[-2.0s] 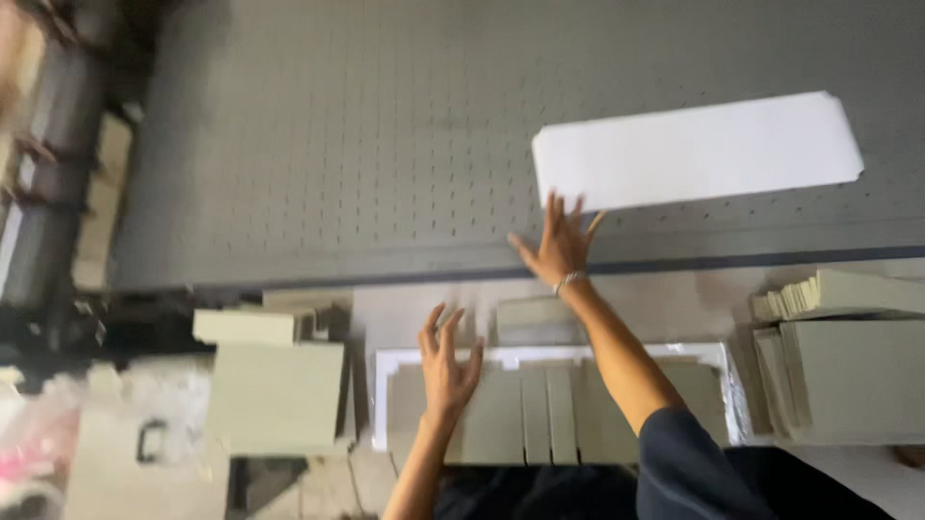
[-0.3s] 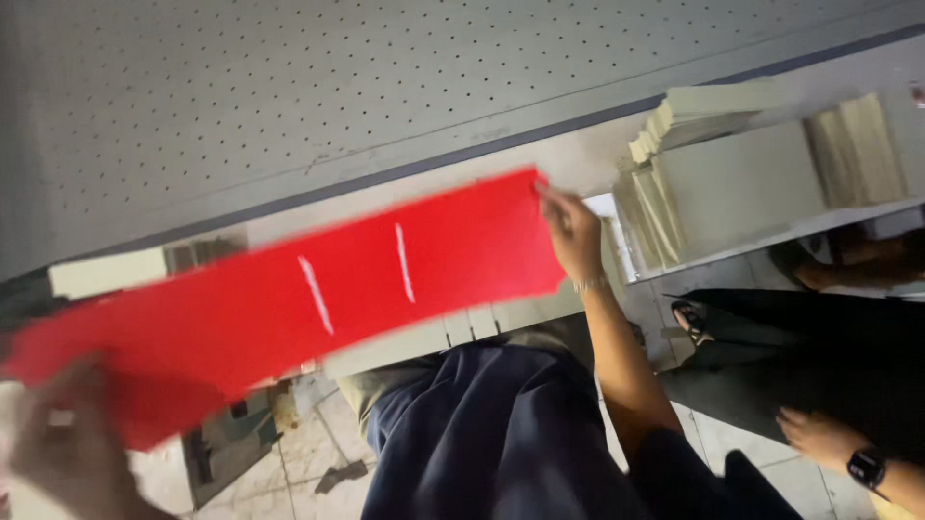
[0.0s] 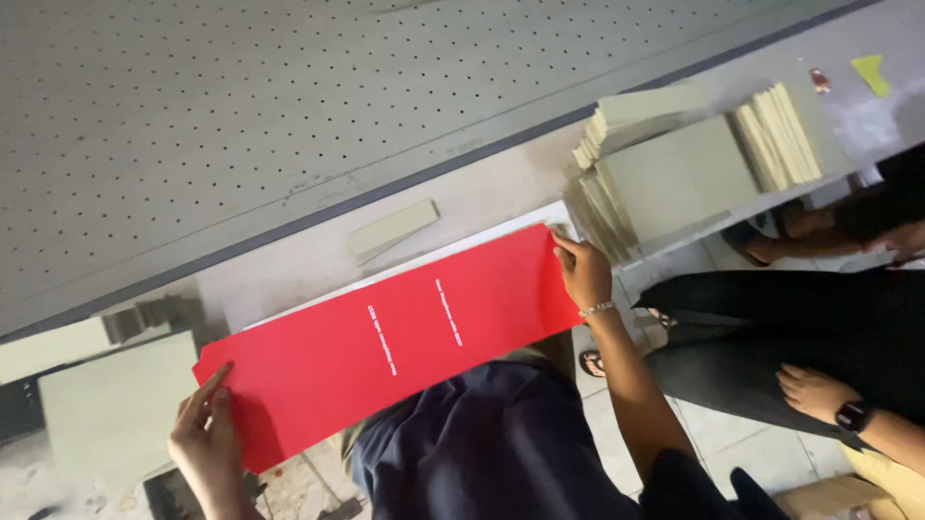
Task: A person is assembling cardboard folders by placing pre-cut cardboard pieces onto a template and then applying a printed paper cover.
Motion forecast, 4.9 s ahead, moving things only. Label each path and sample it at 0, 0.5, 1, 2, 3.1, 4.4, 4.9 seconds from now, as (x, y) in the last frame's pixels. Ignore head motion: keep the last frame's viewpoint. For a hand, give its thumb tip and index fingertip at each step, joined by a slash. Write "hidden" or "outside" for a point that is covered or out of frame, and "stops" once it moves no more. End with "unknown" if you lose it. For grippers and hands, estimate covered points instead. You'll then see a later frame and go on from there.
red printed cover sheet with white back: (402, 335) (417, 320) (422, 322) (438, 312) (430, 315) (424, 320) (401, 280)
left hand: (221, 395)/(223, 369) (243, 382)/(246, 347) (259, 379)/(258, 347) (269, 374)/(266, 337) (390, 309)/(384, 286) (413, 364)/(434, 348) (231, 362)/(231, 356)
right hand: (558, 249)/(552, 232) (562, 242)/(557, 229) (562, 241)/(557, 229) (564, 237)/(564, 224) (498, 255)/(514, 213) (466, 339)/(427, 335) (560, 233)/(563, 224)

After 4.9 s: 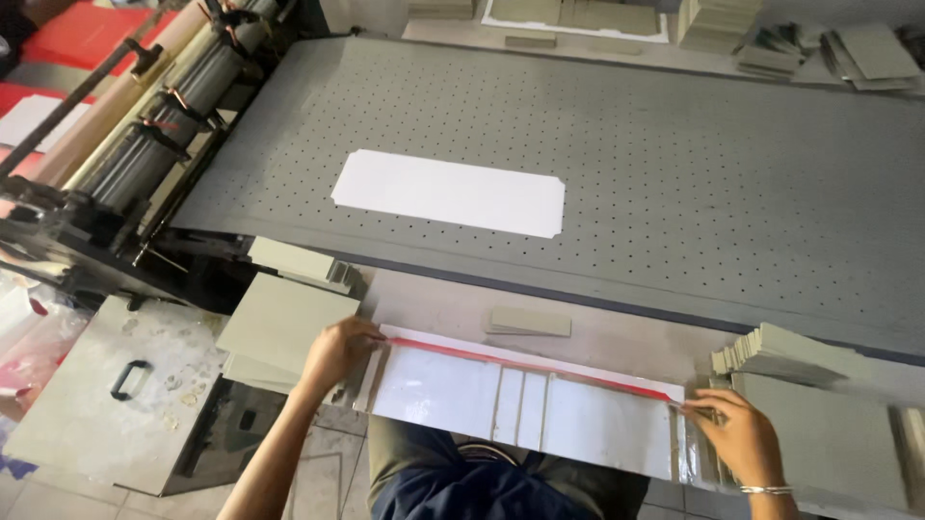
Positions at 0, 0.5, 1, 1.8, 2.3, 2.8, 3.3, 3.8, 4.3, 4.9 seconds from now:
red printed cover sheet with white back: (528, 367) (530, 331) (364, 139) (372, 128) (485, 174) stops
large grey cardboard panel: hidden hidden hidden hidden (822, 419) (822, 419) (784, 436) (620, 422) (613, 416) (593, 412)
left hand: (379, 343)/(381, 339) (376, 301)/(376, 290) (227, 68)/(210, 56) (193, 379)/(189, 368) (420, 374)/(411, 378) (405, 394)/(394, 388) (391, 388)/(386, 376) (366, 387)/(365, 380) (304, 361)/(290, 329) (299, 376)/(281, 345)
right hand: (684, 415)/(689, 410) (706, 379)/(715, 370) (505, 162)/(513, 181) (398, 220)/(398, 243) (522, 366)/(527, 364) (690, 446)/(732, 423) (737, 458)/(712, 429) (572, 473)/(555, 451) (574, 465)/(554, 446) (549, 479)/(550, 444)

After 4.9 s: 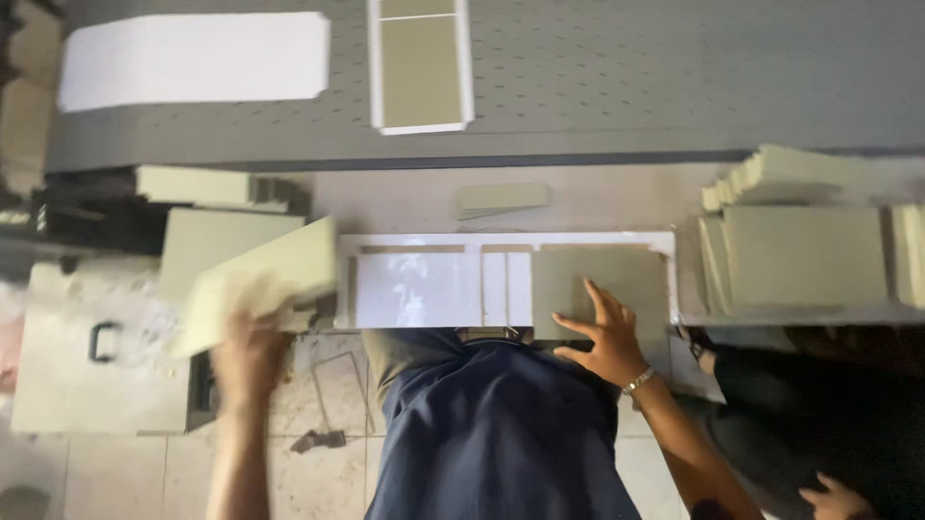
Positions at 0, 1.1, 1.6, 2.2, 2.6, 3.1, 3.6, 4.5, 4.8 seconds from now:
large grey cardboard panel: (257, 286) (411, 292) stops
narrow grey cardboard strip: (504, 196) (504, 196) (494, 193) (558, 204) (524, 292) (521, 281) (517, 292) stops
narrow grey cardboard strip: hidden hidden hidden (492, 196) (495, 290) (494, 282) (490, 292) stops
left hand: (282, 320)/(249, 293) (458, 333)/(451, 306) (475, 221)/(472, 181) (462, 216)/(465, 191) (492, 343)/(489, 300) (505, 324)/(494, 293) (495, 308)/(496, 274) (417, 260)/(383, 225) (399, 262)/(387, 230)
right hand: (557, 351)/(554, 320) (546, 309)/(556, 307) (513, 209)/(511, 185) (561, 227)/(580, 205) (516, 331)/(528, 300) (514, 317)/(521, 290) (519, 295)/(514, 259) (348, 127)/(316, 70) (335, 100)/(298, 76)

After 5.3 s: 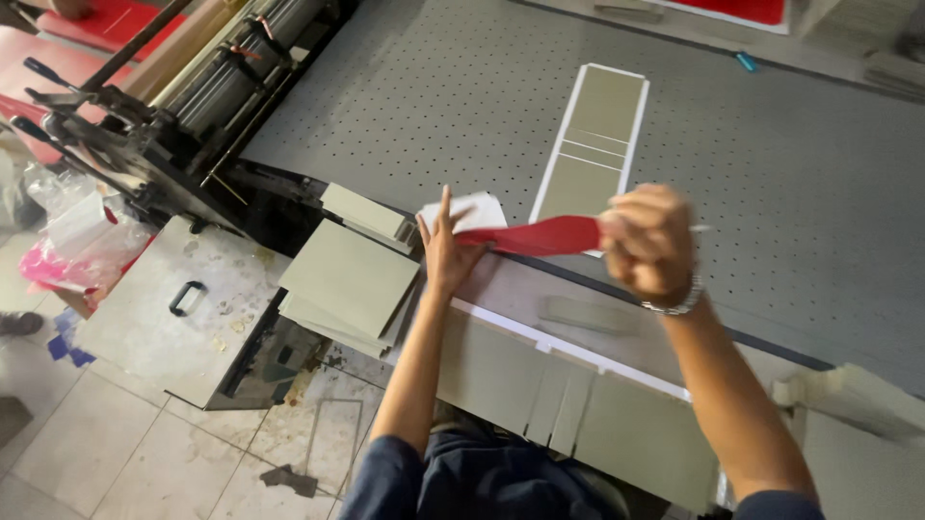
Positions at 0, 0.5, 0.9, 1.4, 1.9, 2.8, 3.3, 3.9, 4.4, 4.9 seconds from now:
red printed cover sheet with white back: (535, 235) (674, 278) (541, 396) (551, 404) (554, 403) (566, 399) (565, 399) (571, 397) (579, 396) (579, 395)
left hand: (497, 246)/(451, 194) (470, 271)/(466, 239) (415, 293)/(428, 293) (421, 313)/(445, 301) (418, 319)/(444, 305) (420, 333)/(451, 309) (435, 327)/(454, 311) (484, 332)/(465, 296) (564, 393)/(561, 357) (510, 348)/(499, 312)

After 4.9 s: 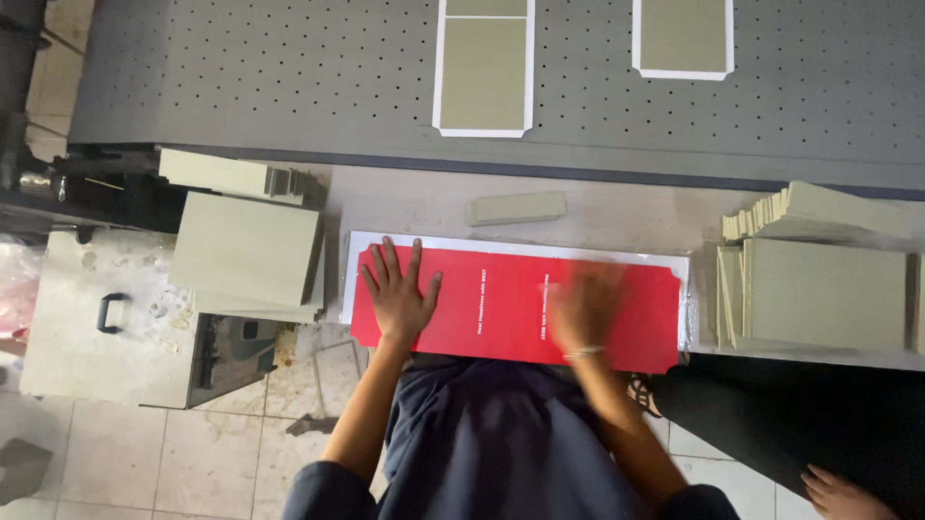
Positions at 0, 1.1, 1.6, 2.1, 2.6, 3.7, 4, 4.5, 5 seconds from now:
red printed cover sheet with white back: (516, 306) (514, 336) (513, 272) outside outside (429, 32) stops
large grey cardboard panel: (827, 295) (827, 295) (827, 295) hidden hidden (806, 297) (786, 335) (609, 316) (609, 312)
left hand: (441, 275)/(418, 242) (498, 345)/(516, 333) (345, 233)/(339, 220) outside (320, 350)/(315, 327) (413, 306)/(400, 268) (426, 304)/(413, 268) (431, 310)/(428, 278) (308, 322)/(293, 255)
right hand: (551, 286)/(577, 266) (550, 344)/(523, 318) (702, 275)/(713, 268) (475, 114)/(479, 102) (348, 108)/(366, 111) (733, 358)/(780, 288) (758, 358)/(736, 325) (588, 350)/(565, 330) (581, 360)/(567, 325)

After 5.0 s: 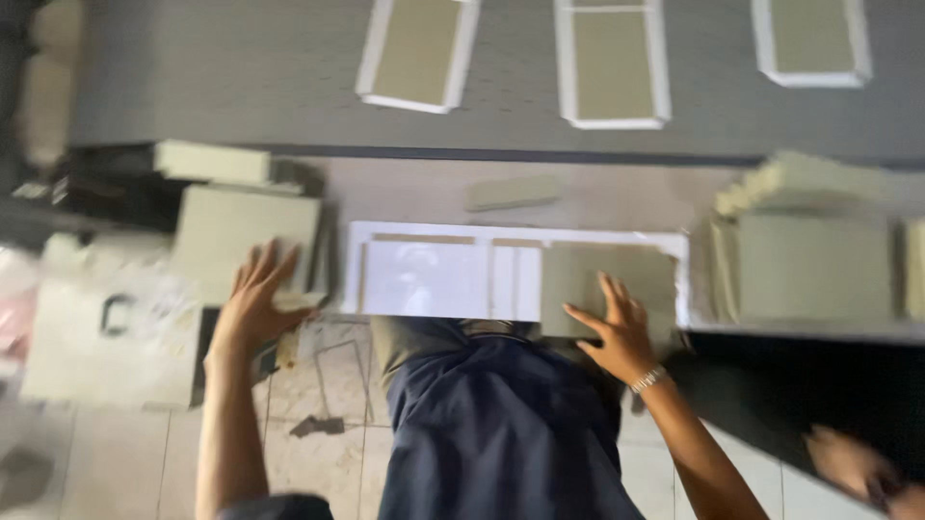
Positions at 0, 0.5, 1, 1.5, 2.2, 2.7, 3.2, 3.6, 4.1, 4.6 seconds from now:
large grey cardboard panel: (246, 238) (285, 250) (419, 289) (421, 279) (419, 288) stops
narrow grey cardboard strip: hidden hidden (512, 187) (512, 187) (557, 197) (530, 288) (528, 284) (527, 285) (526, 288) (521, 291)
narrow grey cardboard strip: hidden hidden hidden hidden (503, 196) (493, 283) (501, 279) (501, 282) (501, 286) (493, 291)
left hand: (311, 311)/(294, 244) (308, 283)/(324, 254) (455, 329)/(472, 311) (481, 312)/(472, 283) (485, 213)/(488, 188) (498, 326)/(500, 289) (505, 312)/(510, 288) (506, 308)/(508, 277) (500, 287)/(507, 267) (468, 272)/(463, 246)
right hand: (581, 343)/(566, 308) (573, 342)/(569, 310) (560, 334)/(560, 308) (551, 276)/(559, 272) (562, 223)/(572, 198) (525, 315)/(536, 288) (521, 306)/(533, 280) (523, 297)/(532, 274) (525, 288)/(525, 253) (547, 282)/(577, 241)

